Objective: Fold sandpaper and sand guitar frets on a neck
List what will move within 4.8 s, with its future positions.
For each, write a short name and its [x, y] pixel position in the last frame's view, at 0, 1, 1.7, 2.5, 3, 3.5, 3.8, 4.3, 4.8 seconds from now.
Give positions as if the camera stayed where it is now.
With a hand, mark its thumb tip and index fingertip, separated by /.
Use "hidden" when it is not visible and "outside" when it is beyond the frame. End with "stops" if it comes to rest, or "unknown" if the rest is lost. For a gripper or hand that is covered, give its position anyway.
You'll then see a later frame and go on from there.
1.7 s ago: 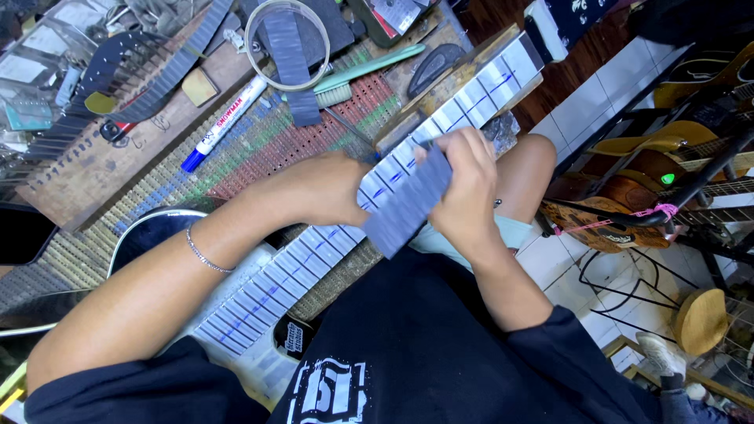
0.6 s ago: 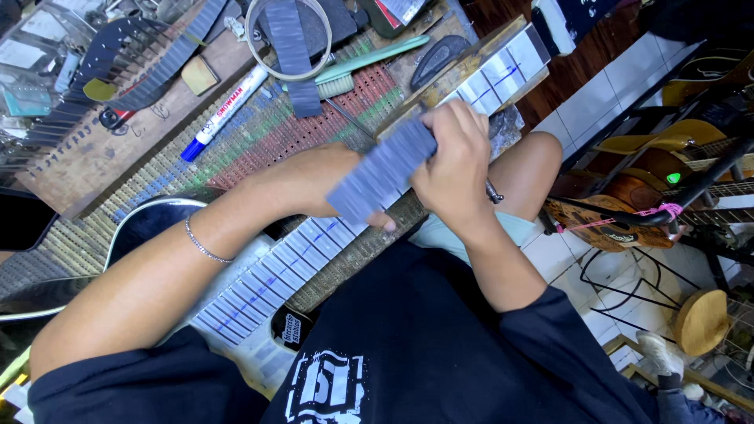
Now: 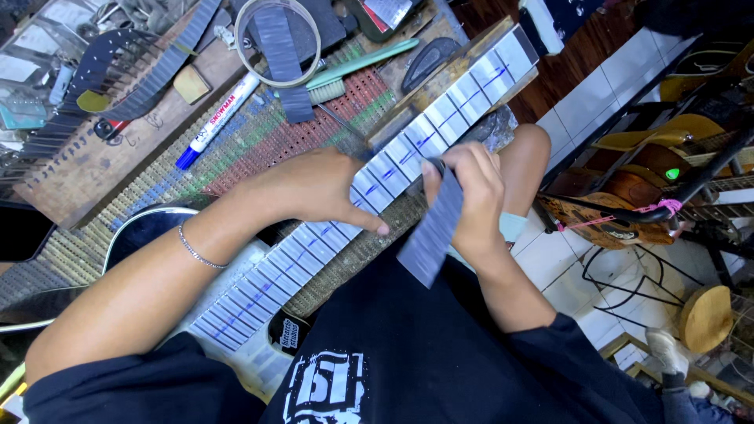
grey sandpaper strip with yellow backing: [432, 226] [389, 199] [431, 233] [441, 234] [440, 240] [392, 212] [423, 230] [479, 256] [415, 244]
right hand: [424, 157]/[431, 170] [409, 137]/[419, 150] [426, 162]/[434, 176] [430, 167]/[434, 176] [429, 169]/[431, 174] [415, 145]/[425, 157] [424, 162]/[431, 174] [447, 194]/[450, 195] [428, 167]/[435, 162]

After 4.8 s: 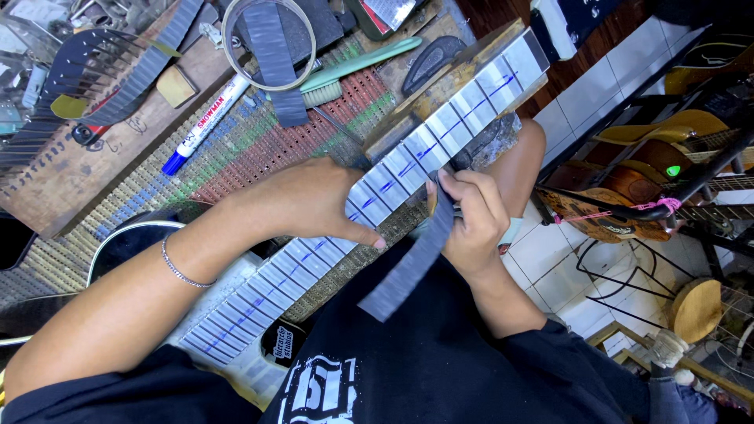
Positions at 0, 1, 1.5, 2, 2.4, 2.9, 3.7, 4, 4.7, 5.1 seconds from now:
grey sandpaper strip with yellow backing: [415, 259] [376, 221] [403, 241] [403, 229] [412, 237] [385, 227] [384, 220] [409, 241] [398, 241] [398, 244]
left hand: [384, 246]/[353, 205] [357, 220]/[358, 205] [374, 240]/[358, 201] [380, 246]/[358, 204] [380, 248]/[353, 207] [376, 243]/[355, 208] [377, 243]/[357, 212] [381, 252]/[354, 209] [369, 243]/[351, 210] [367, 243]/[351, 210]
right hand: [430, 178]/[438, 173] [416, 154]/[415, 162] [435, 167]/[428, 175] [431, 170]/[428, 174] [439, 173]/[433, 180] [434, 170]/[420, 168] [427, 164]/[418, 164] [443, 179]/[431, 177] stops

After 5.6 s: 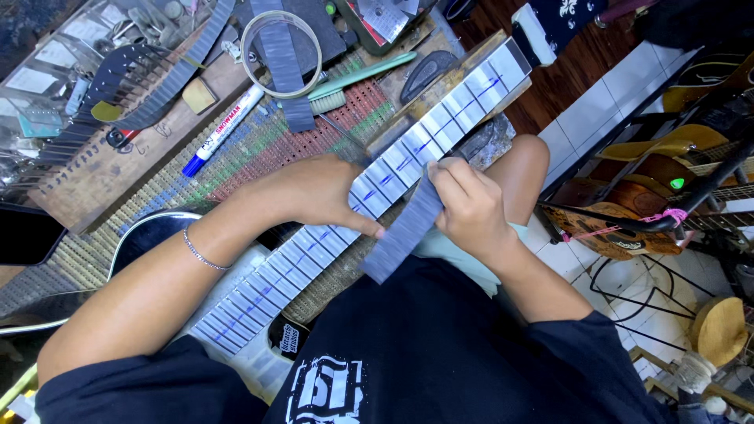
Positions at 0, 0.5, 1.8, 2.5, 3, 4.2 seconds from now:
grey sandpaper strip with yellow backing: [404, 230] [382, 208] [407, 227] [380, 203] [499, 243] [496, 273]
left hand: [382, 235]/[352, 205] [374, 230]/[354, 202] [380, 228]/[356, 193] [371, 222]/[358, 211] [395, 243]/[353, 194] [462, 279]/[453, 260]
right hand: [435, 172]/[425, 174] [426, 159]/[415, 153] [416, 151]/[422, 154] [417, 154]/[415, 149] [460, 227]/[459, 236] [464, 269]/[457, 261]

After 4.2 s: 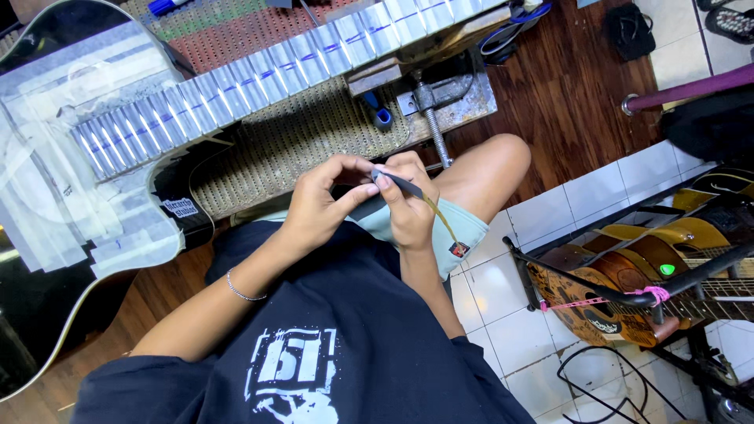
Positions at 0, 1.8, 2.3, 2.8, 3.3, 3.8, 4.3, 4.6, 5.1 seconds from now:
grey sandpaper strip with yellow backing: [415, 196] [385, 127] [383, 132] [390, 135] [387, 192] [371, 212] [357, 234] [357, 239] [372, 236]
left hand: [376, 188]/[373, 166] [326, 133]/[321, 123] [323, 136]/[319, 124] [321, 145]/[318, 133] [321, 167]/[322, 153] [306, 184]/[310, 172] [300, 210]/[305, 198] [298, 212]/[301, 204] [316, 217]/[310, 200]

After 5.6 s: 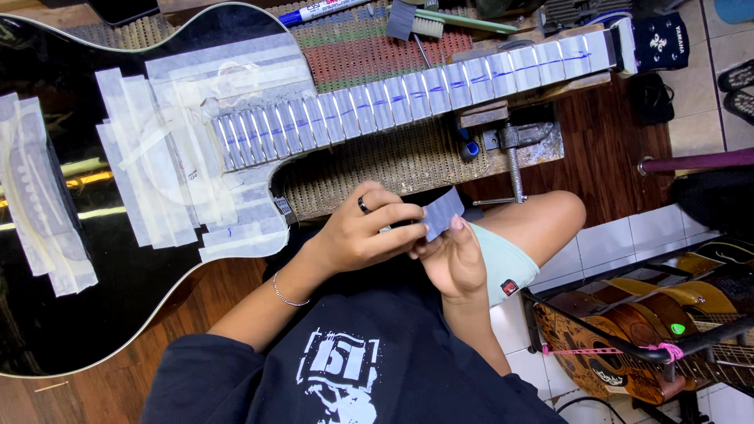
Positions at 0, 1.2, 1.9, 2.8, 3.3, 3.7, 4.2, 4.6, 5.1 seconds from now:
grey sandpaper strip with yellow backing: [443, 213] [514, 210] [533, 185] [580, 144] [598, 141] [595, 149] [597, 149] [610, 149] [621, 100]
left hand: [421, 232]/[419, 229] [447, 214]/[453, 199] [469, 187]/[473, 160] [486, 133]/[487, 107] [391, 86]/[400, 78] [451, 29]/[461, 19] [485, 102]/[508, 34] [485, 95]/[504, 36] [480, 86]/[503, 31]
right hand: [457, 221]/[434, 227] [454, 200]/[451, 207] [475, 175]/[473, 177] [525, 127]/[518, 132] [533, 114]/[530, 118] [530, 126]/[531, 135] [536, 120]/[536, 127] [539, 108]/[546, 109] [529, 73]/[536, 69]

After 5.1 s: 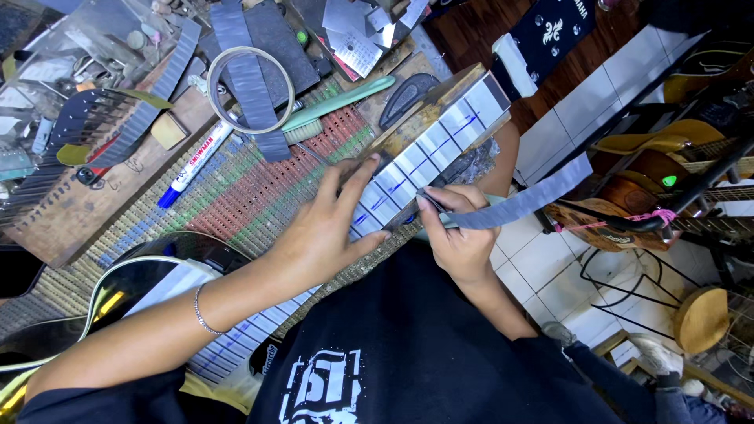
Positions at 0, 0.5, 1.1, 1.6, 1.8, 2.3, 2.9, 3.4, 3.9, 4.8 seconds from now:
grey sandpaper strip with yellow backing: [516, 205] [472, 239] [364, 178] [459, 201] [463, 195] [367, 161] [494, 230] [459, 192] [377, 162] [462, 170]
right hand: [420, 193]/[425, 189] [416, 182]/[414, 180] [392, 185]/[382, 161] [392, 171]/[393, 175] [409, 173]/[408, 178] [393, 167]/[389, 172] [415, 187]/[414, 194] [405, 177]/[408, 182] [393, 162]/[397, 180] [398, 170]/[404, 180]

